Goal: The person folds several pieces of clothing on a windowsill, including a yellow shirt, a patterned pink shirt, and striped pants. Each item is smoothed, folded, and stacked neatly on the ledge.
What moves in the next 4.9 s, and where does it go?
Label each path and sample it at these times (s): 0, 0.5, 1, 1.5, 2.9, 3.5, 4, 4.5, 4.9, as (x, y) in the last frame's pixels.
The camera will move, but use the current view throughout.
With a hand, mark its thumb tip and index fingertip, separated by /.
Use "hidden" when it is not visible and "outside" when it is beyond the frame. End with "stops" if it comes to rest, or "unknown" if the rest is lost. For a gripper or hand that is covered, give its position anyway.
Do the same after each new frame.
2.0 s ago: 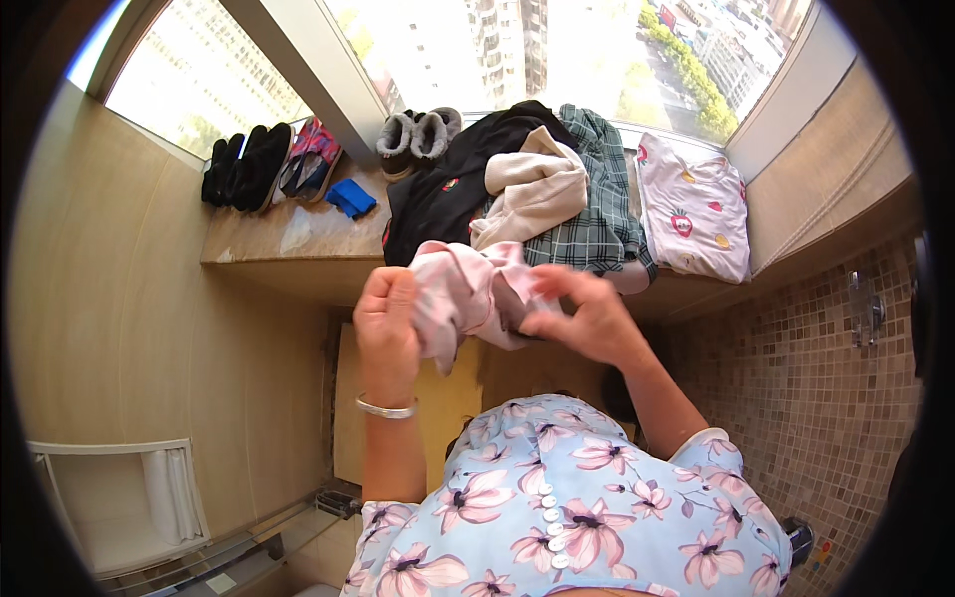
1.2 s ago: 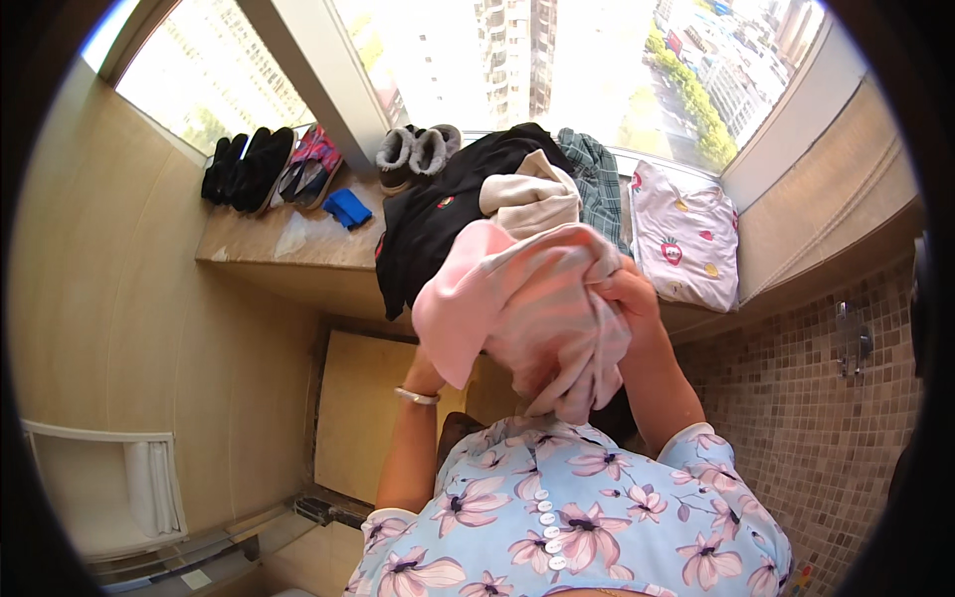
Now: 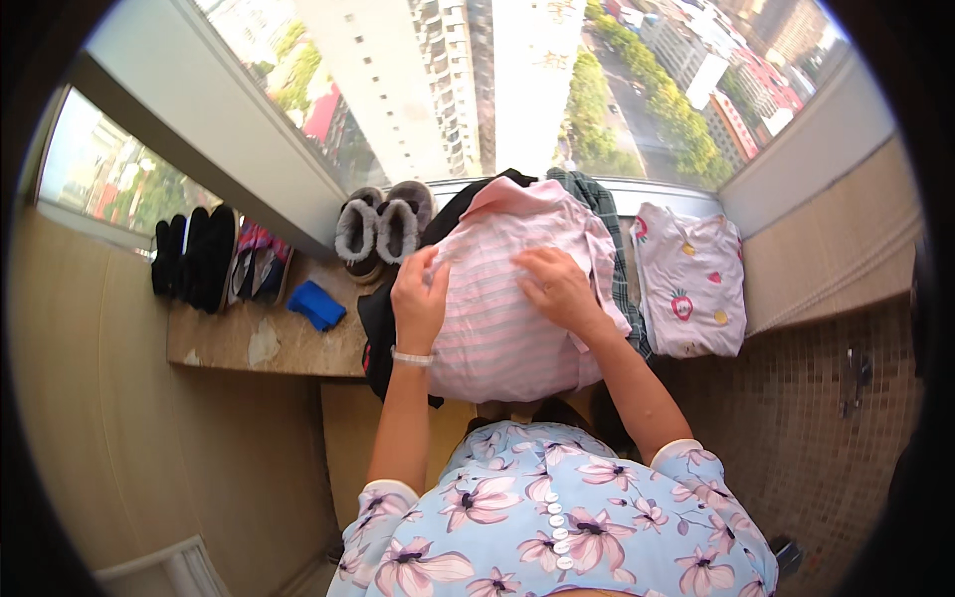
pink striped polo shirt: (507, 296) (503, 301) (522, 295) (510, 306) (541, 282) (544, 292) (549, 287) (561, 293) (556, 286)
left hand: (442, 267)/(429, 253) (399, 316)/(391, 320) (525, 361)/(516, 341) (446, 388)/(439, 389) (471, 215)/(470, 215) (517, 277)/(507, 249) (476, 260)/(475, 242) (552, 268)/(537, 242) (586, 236)/(573, 258)
right hand: (531, 272)/(528, 250) (444, 291)/(444, 288) (488, 257)/(488, 258) (479, 255)/(466, 253) (539, 314)/(535, 293) (566, 265)/(570, 258) (493, 359)/(490, 345) (604, 309)/(615, 289) (589, 285)/(594, 282)

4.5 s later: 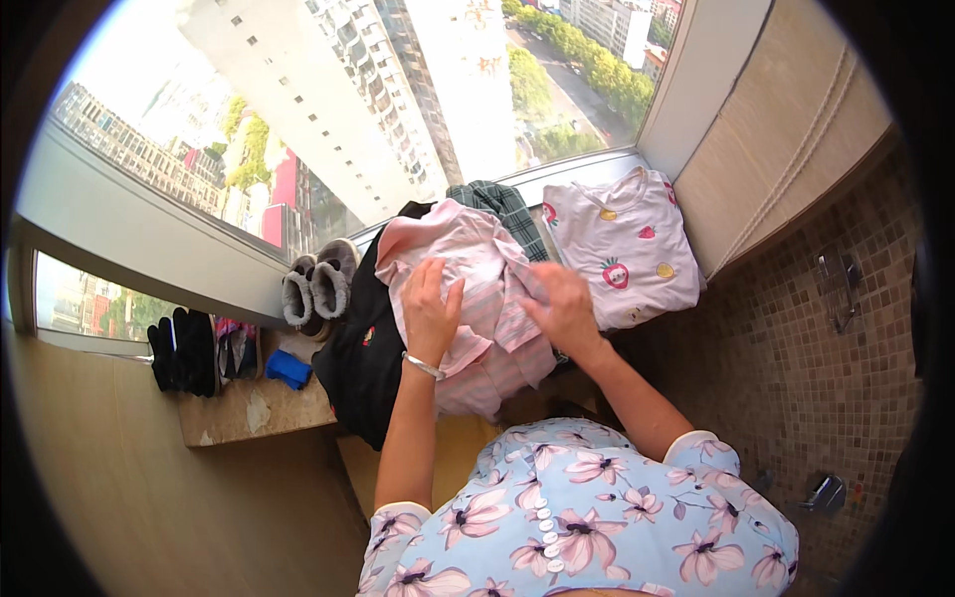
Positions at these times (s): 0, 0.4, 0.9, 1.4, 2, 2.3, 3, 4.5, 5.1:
pink striped polo shirt: (477, 303) (467, 298) (458, 306) (462, 310) stops
left hand: (465, 282)/(446, 263) (490, 242)/(488, 265) (414, 276)/(425, 272) (463, 337)/(460, 327) (513, 369)/(519, 369) (524, 384)/(528, 384) (407, 324)/(394, 323) (482, 327)/(469, 291) (503, 368)/(484, 335)
right hand: (522, 305)/(527, 283) (491, 289)/(497, 284) (511, 329)/(519, 306) (527, 380)/(538, 373) (523, 402)/(528, 398) (535, 401)/(542, 383) (483, 357)/(479, 330) (460, 348)/(464, 311) (450, 307)/(450, 279)

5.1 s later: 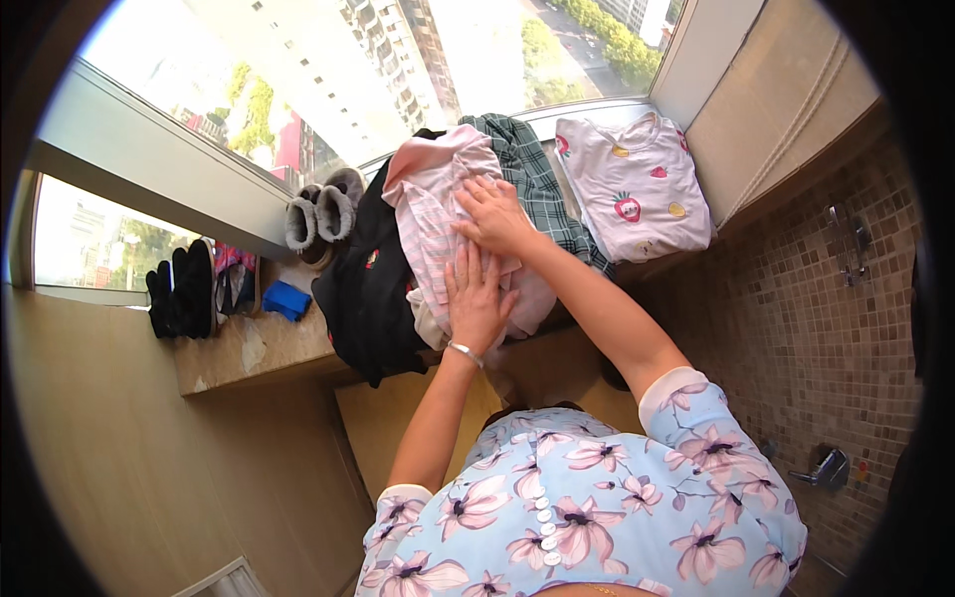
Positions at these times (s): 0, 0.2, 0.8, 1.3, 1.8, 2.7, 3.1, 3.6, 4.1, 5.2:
pink striped polo shirt: (466, 239) (475, 242) (474, 250) (484, 270) (496, 314) (507, 332) (504, 323) (513, 332) stops
left hand: (510, 299)/(493, 261) (501, 352)/(496, 342) (480, 355)/(471, 344) (489, 379)/(490, 364) (500, 415)/(486, 396) (515, 449)/(518, 435) (520, 447)/(518, 437) (528, 455)/(523, 444) (527, 463)/(525, 456) (522, 459)/(527, 457)
right hand: (459, 231)/(461, 205) (518, 309)/(520, 299) (531, 333)/(535, 315) (537, 383)/(527, 373) (547, 396)/(515, 395) (572, 443)/(561, 437) (572, 429)/(572, 421) (602, 444)/(604, 432) (593, 446)/(585, 439) (584, 408)/(571, 422)

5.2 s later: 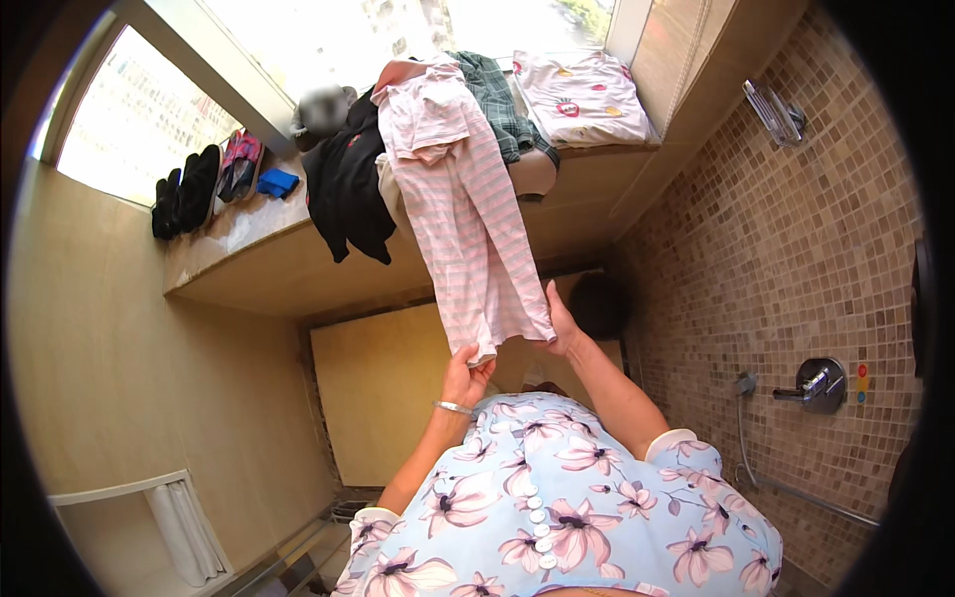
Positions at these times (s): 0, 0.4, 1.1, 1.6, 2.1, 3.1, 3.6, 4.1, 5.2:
pink striped polo shirt: (463, 206) (460, 205) (461, 209) (463, 207) (463, 207) (449, 164) (438, 133) (436, 137) (432, 123)
left hand: (470, 345)/(475, 345) (472, 346)/(475, 347) (471, 347)/(474, 347) (470, 347)/(472, 347) (460, 340)/(425, 321) (447, 280)/(447, 267) (409, 161)/(404, 166) (394, 161)/(386, 153) (413, 155)/(407, 150)
right hand: (534, 290)/(520, 304) (526, 307)/(513, 316) (534, 310)/(527, 310) (546, 319)/(543, 324) (551, 308)/(553, 289) (538, 253)/(531, 238) (481, 140)/(485, 143) (475, 131)/(484, 129) (468, 130)/(466, 126)

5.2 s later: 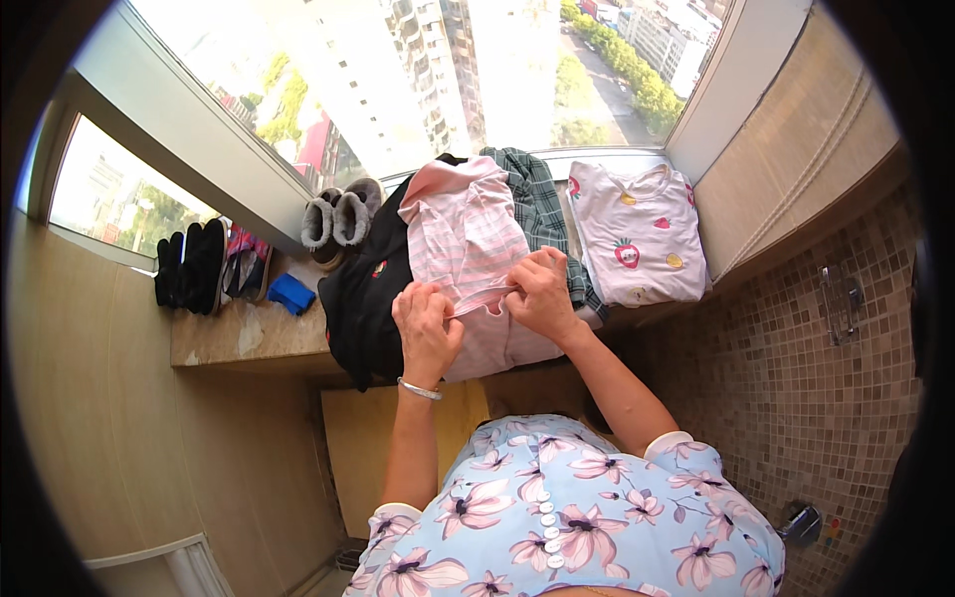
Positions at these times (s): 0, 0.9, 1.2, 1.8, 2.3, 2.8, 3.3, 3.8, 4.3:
pink striped polo shirt: (473, 272) (472, 270) (471, 272) (473, 272) (476, 275) (477, 291) (492, 318) (456, 242) (456, 239)
left hand: (451, 315)/(445, 310) (469, 286)/(462, 272) (464, 303)/(452, 289) (462, 354)/(454, 348) (470, 372)/(479, 370) (454, 388)/(461, 379) (445, 425)/(461, 414) (358, 249)/(377, 238) (392, 224)/(405, 223)
right hand: (516, 290)/(514, 286) (496, 278)/(490, 270) (502, 274)/(499, 265) (542, 330)/(552, 327) (533, 350)/(528, 353) (554, 356)/(545, 357) (594, 376)/(581, 385) (528, 188)/(516, 196) (471, 199)/(474, 189)

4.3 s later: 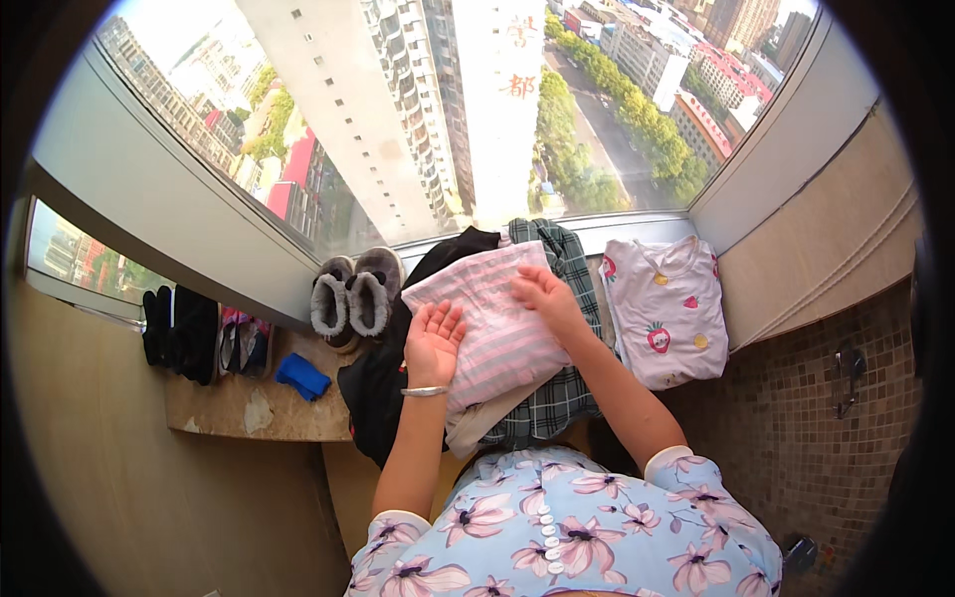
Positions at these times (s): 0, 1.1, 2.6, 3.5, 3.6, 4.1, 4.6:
pink striped polo shirt: (488, 325) (484, 274) (547, 352) (538, 355) stops
left hand: (417, 308)/(430, 304) (611, 398)/(622, 378) (483, 415)/(491, 411) (481, 377)/(476, 384) (477, 381)/(473, 387) (475, 370)/(494, 361) (468, 378)/(464, 373)
right hand: (511, 293)/(510, 274) (516, 264)/(501, 263) (568, 381)/(551, 384) (561, 388)/(543, 397) (559, 394)/(544, 409) (534, 377)/(533, 358) (526, 376)/(529, 357)

